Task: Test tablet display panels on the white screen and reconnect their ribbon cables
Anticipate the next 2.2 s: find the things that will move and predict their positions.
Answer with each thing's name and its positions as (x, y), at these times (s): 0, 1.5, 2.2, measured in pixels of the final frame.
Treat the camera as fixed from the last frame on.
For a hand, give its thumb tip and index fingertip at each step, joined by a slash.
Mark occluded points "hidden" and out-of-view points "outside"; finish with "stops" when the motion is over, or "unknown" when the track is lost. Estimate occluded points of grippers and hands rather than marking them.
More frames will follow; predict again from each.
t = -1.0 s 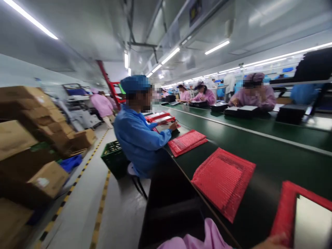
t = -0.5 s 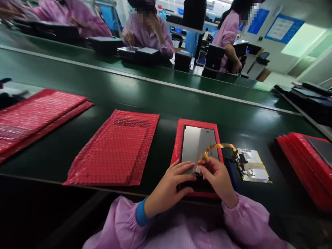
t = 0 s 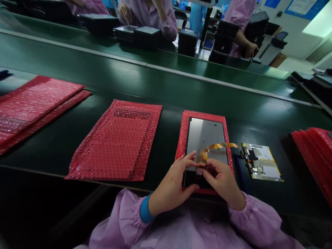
tablet display panel: (206, 150) (206, 150) (209, 161)
left hand: (194, 186)/(197, 168) (197, 192)/(202, 181) (193, 182)/(185, 157)
right hand: (201, 170)/(201, 172) (200, 170)/(201, 175) (197, 187)/(206, 164)

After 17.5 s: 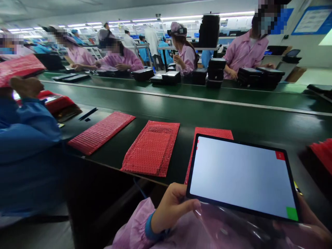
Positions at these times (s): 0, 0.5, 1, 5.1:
tablet display panel: (241, 176) (236, 172) (222, 165) (220, 171)
left hand: (202, 204)/(202, 214) (197, 190)/(193, 200) (192, 179)/(185, 190) unknown

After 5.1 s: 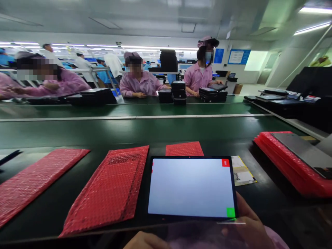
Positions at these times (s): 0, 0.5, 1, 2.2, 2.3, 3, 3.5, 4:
tablet display panel: (192, 187) (187, 188) (187, 187) (186, 188) (186, 186) (184, 187) (185, 187) (210, 166)
right hand: (233, 225)/(224, 191) (231, 226)/(220, 189) (229, 223)/(222, 189) (229, 219)/(220, 189) (227, 207)/(224, 183) (235, 162)/(229, 159) (233, 162)/(230, 159) (224, 184)/(220, 173)

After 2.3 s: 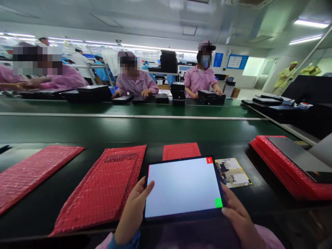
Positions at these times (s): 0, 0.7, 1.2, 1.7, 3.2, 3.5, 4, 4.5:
tablet display panel: (183, 187) (181, 187) (182, 188) (207, 167) (186, 175) stops
blue pen-shaped tool: hidden (219, 191) (219, 191) (219, 191) (221, 192) (218, 187) (200, 186) (201, 187)
left hand: (158, 179)/(157, 174) (159, 181)/(156, 176) (159, 181)/(156, 175) (167, 187)/(165, 172) (177, 177)/(178, 165) (176, 176)/(177, 166) stops
right hand: (223, 208)/(221, 184) (231, 164)/(225, 161) (230, 164)/(226, 161) (221, 184)/(217, 174) (221, 193)/(214, 182) (206, 183)/(208, 186) (185, 182)/(192, 193) (187, 181)/(194, 194)

